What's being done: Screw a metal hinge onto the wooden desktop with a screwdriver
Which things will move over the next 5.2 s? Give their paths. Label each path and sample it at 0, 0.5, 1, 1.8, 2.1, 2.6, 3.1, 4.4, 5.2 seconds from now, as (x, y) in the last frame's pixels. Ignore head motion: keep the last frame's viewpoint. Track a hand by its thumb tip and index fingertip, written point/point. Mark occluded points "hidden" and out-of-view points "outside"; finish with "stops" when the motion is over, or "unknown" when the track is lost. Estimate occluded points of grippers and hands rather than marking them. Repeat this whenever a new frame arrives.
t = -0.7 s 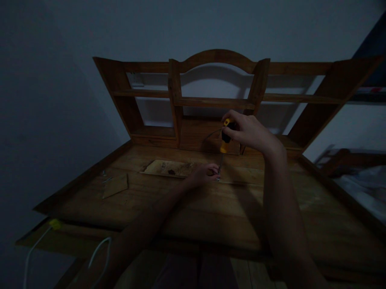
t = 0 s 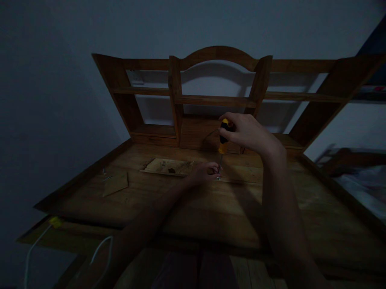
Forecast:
right hand: (220, 129)/(219, 125) (219, 131)/(219, 127) (217, 132)/(221, 131) (223, 129)/(224, 134) (219, 128)/(225, 132) (219, 128)/(224, 132) (220, 128)/(220, 128) (219, 133)/(219, 127) (222, 134)/(222, 127)

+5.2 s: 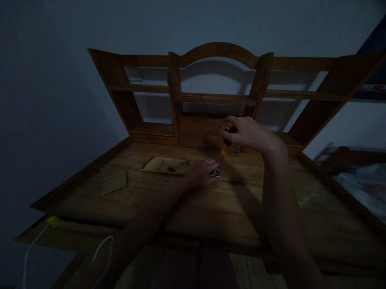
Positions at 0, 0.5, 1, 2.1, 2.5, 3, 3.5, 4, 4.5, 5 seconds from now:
right hand: (222, 132)/(222, 125) (220, 132)/(222, 128) (220, 133)/(221, 128) (221, 131)/(223, 130) (220, 131)/(224, 131) (220, 131)/(223, 130) (223, 126)/(223, 135) (222, 126)/(220, 133) stops

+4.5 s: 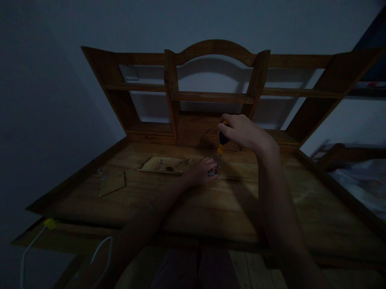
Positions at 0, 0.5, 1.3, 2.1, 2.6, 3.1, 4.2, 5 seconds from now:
left hand: (220, 178)/(216, 173) (219, 178)/(216, 172) (219, 178)/(215, 172) (217, 181)/(218, 171) (218, 180)/(216, 171) (220, 177)/(216, 172) (212, 171)/(214, 173) (212, 168)/(214, 173)

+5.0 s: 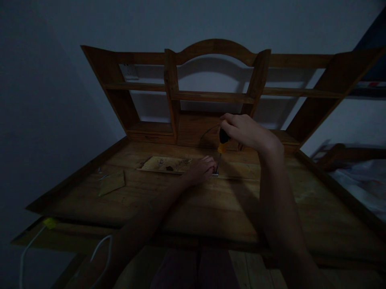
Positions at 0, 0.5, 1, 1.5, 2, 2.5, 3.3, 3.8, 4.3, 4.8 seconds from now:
left hand: (212, 168)/(214, 173) (205, 159)/(209, 164) (205, 162)/(208, 167) (205, 166)/(208, 172) stops
right hand: (221, 122)/(218, 127) (215, 125)/(220, 127) (217, 124)/(223, 129) (215, 131)/(215, 125) (218, 128)/(222, 127) (220, 129)/(218, 130) (216, 129)/(220, 127) (217, 128)/(222, 126) (214, 130)/(220, 127) (217, 127)/(219, 128)

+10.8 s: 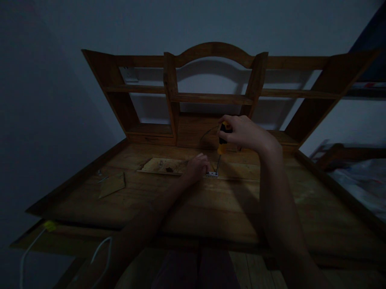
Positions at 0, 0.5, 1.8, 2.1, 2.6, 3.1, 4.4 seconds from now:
left hand: (203, 166)/(207, 173) (204, 166)/(208, 173) (204, 167)/(208, 174) (205, 166)/(208, 173) (213, 165)/(215, 158) (218, 168)/(224, 152) (217, 168)/(220, 151)

